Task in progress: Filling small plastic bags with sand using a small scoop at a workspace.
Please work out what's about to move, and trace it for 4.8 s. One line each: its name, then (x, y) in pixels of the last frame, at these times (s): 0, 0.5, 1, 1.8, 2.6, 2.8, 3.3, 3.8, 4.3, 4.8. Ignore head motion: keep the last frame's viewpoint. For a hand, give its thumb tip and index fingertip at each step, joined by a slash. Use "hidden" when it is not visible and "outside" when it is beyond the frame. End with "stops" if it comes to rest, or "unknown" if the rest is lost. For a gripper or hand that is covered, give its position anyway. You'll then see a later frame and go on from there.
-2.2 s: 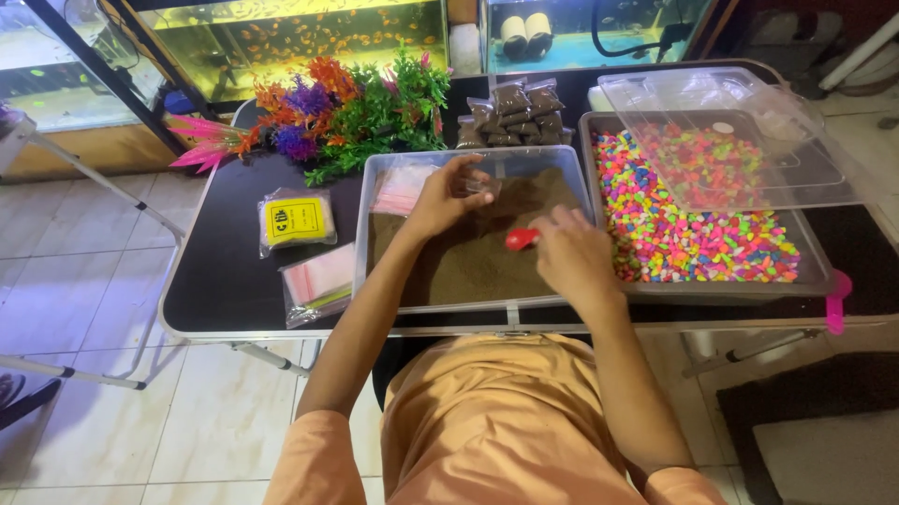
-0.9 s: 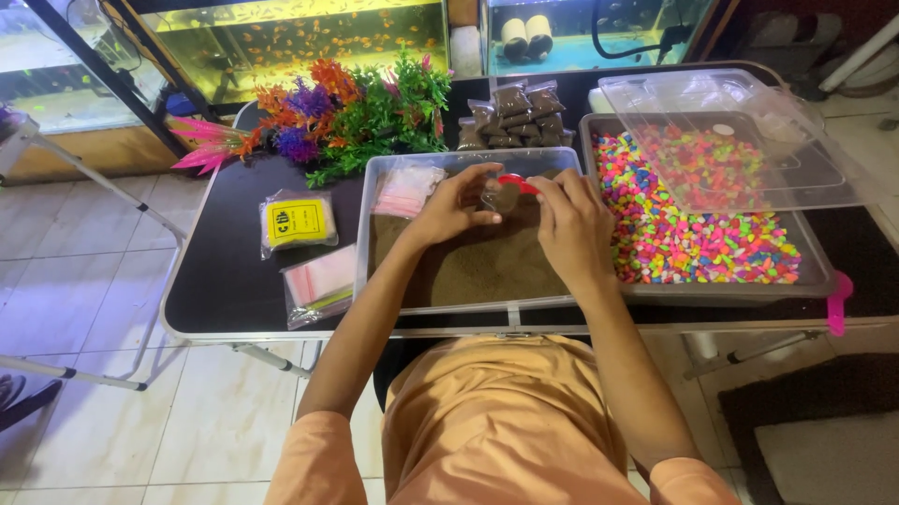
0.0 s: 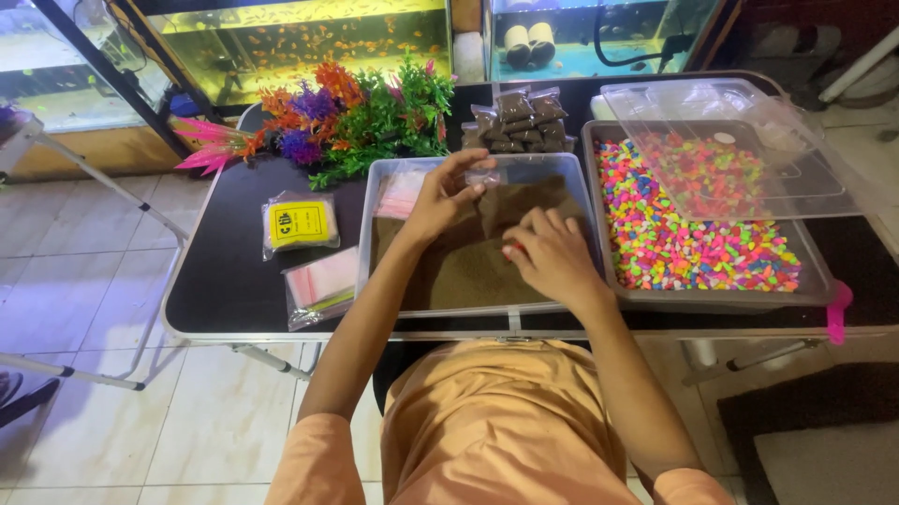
small clear zip bag of sand: (483, 185) (485, 191) (506, 175) (517, 177) (515, 176) (515, 180) (499, 181) (497, 183) (487, 179) (454, 160)
left hand: (485, 189)/(487, 149) (484, 190)/(483, 144) (459, 199)/(475, 177) (470, 211)/(484, 200) (493, 201)/(500, 168) (489, 200)/(501, 173) (491, 181)/(488, 166) (485, 170)/(487, 161) (510, 188)/(502, 161) (443, 144)/(459, 141)
right hand: (512, 254)/(510, 240) (491, 220)/(489, 184) (498, 200)/(512, 173) (509, 174)/(529, 169) (502, 174)/(530, 168) (506, 171)/(529, 171) (495, 205)/(501, 169) (494, 205)/(492, 179) (499, 199)/(495, 178) (529, 254)/(512, 237)

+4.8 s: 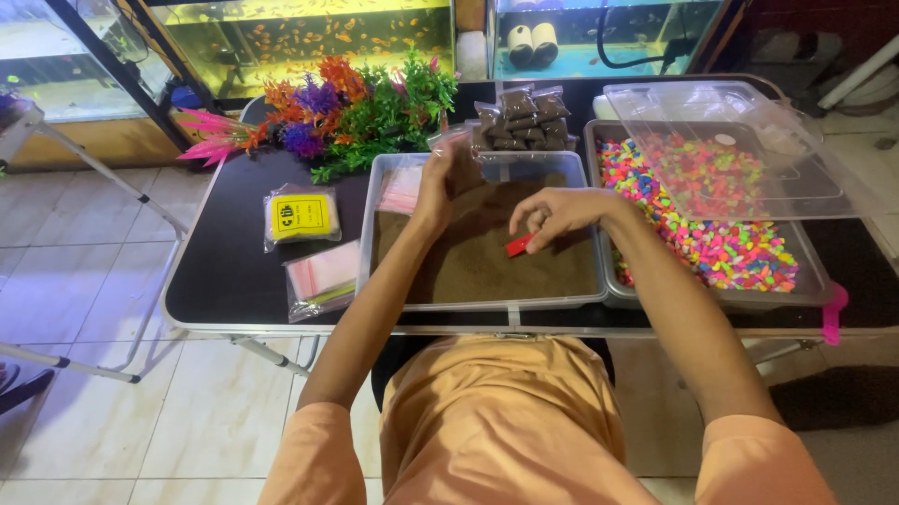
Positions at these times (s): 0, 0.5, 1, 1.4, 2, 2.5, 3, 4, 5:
red plastic scoop: (520, 245) (503, 231) (502, 218) (527, 158) (530, 143) (527, 127) (497, 239) stops
small clear zip bag of sand: (458, 157) (463, 157) (461, 157) (465, 155) (483, 168) (468, 155) (457, 161) (492, 179) (495, 186)
left hand: (447, 141)/(463, 138) (454, 142)/(468, 123) (453, 145)/(459, 130) (468, 146)/(469, 135) (499, 173)/(490, 140) (474, 147)/(471, 125) (434, 149)/(464, 133) (506, 190)/(503, 154) (504, 185)/(502, 172)
right hand: (529, 252)/(513, 235) (503, 229)/(496, 229) (508, 199)/(498, 206) (552, 136)/(539, 136) (561, 130)/(548, 123) (571, 120)/(557, 108) (492, 230)/(480, 227) (509, 171)/(511, 169) (509, 176)/(511, 172)

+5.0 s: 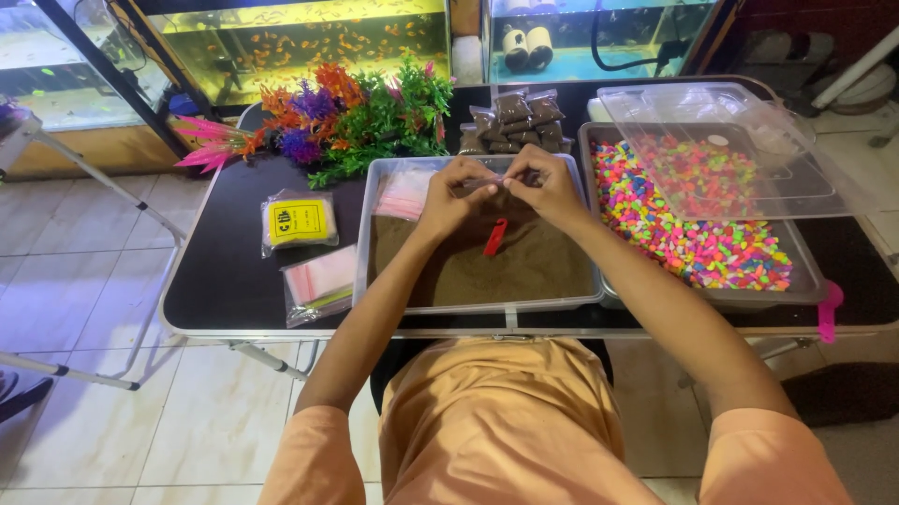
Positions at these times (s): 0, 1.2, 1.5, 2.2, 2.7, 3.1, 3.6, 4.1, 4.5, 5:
small clear zip bag of sand: (489, 191) (489, 196) (489, 195) (492, 200) (495, 196) (494, 199) (491, 196) (494, 186) (491, 170) (492, 164)
left hand: (497, 190)/(495, 177) (497, 192)/(495, 185) (491, 189)/(489, 184) (495, 194)/(492, 191) (496, 191)/(489, 186) (496, 194)/(493, 191) (491, 188)/(487, 186) (479, 170)/(474, 164) (491, 179)/(481, 169) (494, 191)/(482, 168)
right hand: (503, 181)/(504, 177) (501, 185)/(503, 187) (504, 185)/(506, 187) (499, 196)/(499, 192) (504, 189)/(506, 186) (499, 195)/(497, 189) stops

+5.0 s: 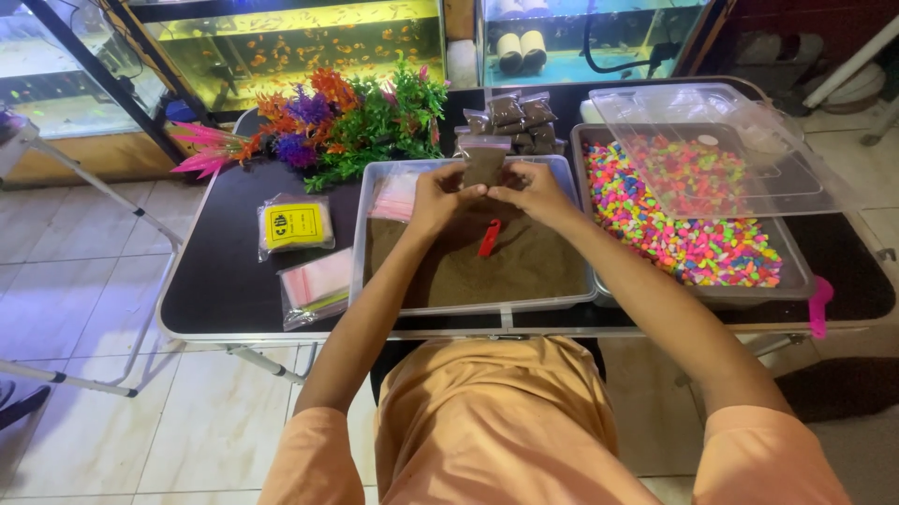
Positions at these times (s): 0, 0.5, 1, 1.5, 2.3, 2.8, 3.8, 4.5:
small clear zip bag of sand: (483, 161) (488, 180) (489, 177) (486, 163) (512, 134) (530, 68) (519, 93) (522, 87)
left hand: (485, 189)/(474, 166) (483, 177)/(474, 166) (492, 185)/(482, 179) (493, 180)/(480, 167) (477, 196)/(467, 157) (393, 266)/(391, 252) (380, 268)/(382, 264) (346, 244)/(350, 241)
right hand: (485, 190)/(493, 181) (485, 188)/(501, 182) (488, 170)/(502, 184) (487, 194)/(497, 190) (517, 149)/(531, 133) (545, 77)/(542, 69) (539, 88)/(535, 83) (528, 100)/(527, 82)

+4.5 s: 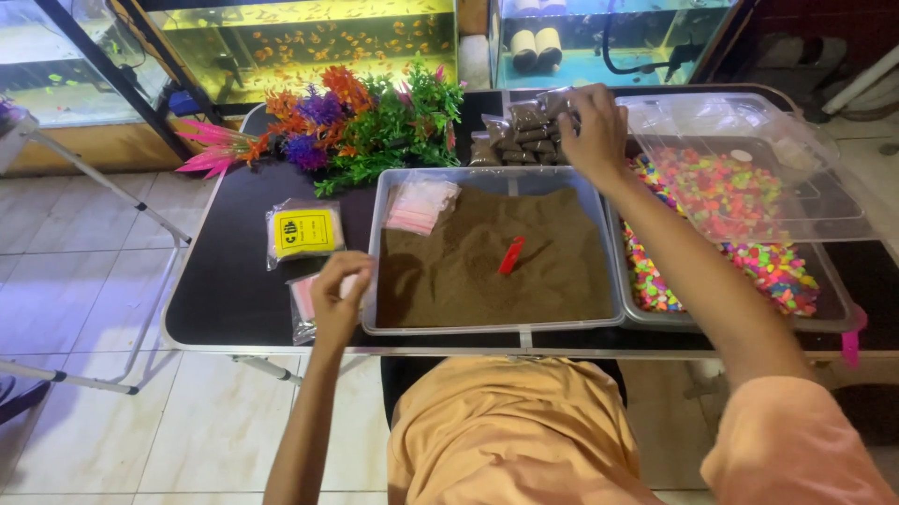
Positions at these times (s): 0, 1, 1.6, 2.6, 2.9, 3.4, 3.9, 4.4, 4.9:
red plastic scoop: (511, 255) (511, 256) (511, 256) (527, 213) (515, 233) (523, 225) (536, 209) (544, 202) (547, 189)
small clear zip bag: hidden hidden hidden hidden hidden hidden hidden (409, 196) (456, 186)
left hand: (370, 269)/(374, 265) (332, 253)/(324, 235) (341, 254)/(327, 234) (352, 311)/(355, 274) (356, 299)/(360, 268) (349, 264)/(355, 232) (406, 214)/(413, 211) (416, 198)/(406, 195) (456, 198)/(467, 175)
right hand: (563, 115)/(562, 97) (503, 256)/(506, 245) (506, 254)/(506, 242) (536, 202)/(525, 200) (526, 228)/(515, 229) (533, 217)/(524, 218) (546, 198)/(538, 197) (554, 193)/(545, 191) (566, 189)/(561, 180)

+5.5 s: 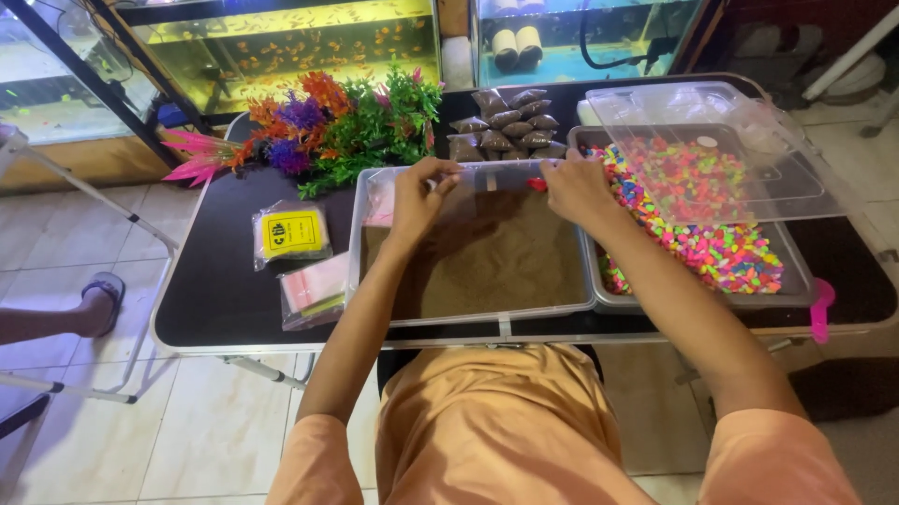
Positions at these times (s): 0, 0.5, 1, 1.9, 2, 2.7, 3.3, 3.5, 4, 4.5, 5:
red plastic scoop: (537, 184) (531, 184) (508, 196) (512, 210) (513, 215) (515, 197) (509, 206) (508, 207) (504, 210) (502, 207) (499, 203)
small clear zip bag: (464, 180) (476, 193) (473, 234) (465, 234) (465, 236) (452, 233) (462, 234) (464, 234) (464, 237) (464, 230) (473, 232)
left hand: (461, 179)/(462, 168) (477, 192)/(475, 174) (465, 228)/(471, 223) (466, 237)/(464, 229) (471, 239)/(463, 227) (467, 234)/(453, 214) (468, 247)/(464, 213) (470, 247)/(463, 214) (483, 244)/(467, 216) (491, 246)/(468, 204) (470, 238)/(474, 209)
right hand: (552, 186)/(549, 176) (552, 187)/(544, 173) (524, 195)/(523, 184) (523, 212)/(523, 202) (516, 223)/(515, 213) (515, 204)/(505, 198) (504, 211)/(494, 207) (504, 212)/(494, 207) (498, 215)/(487, 210) (497, 215)/(487, 207) (501, 207)/(492, 205)

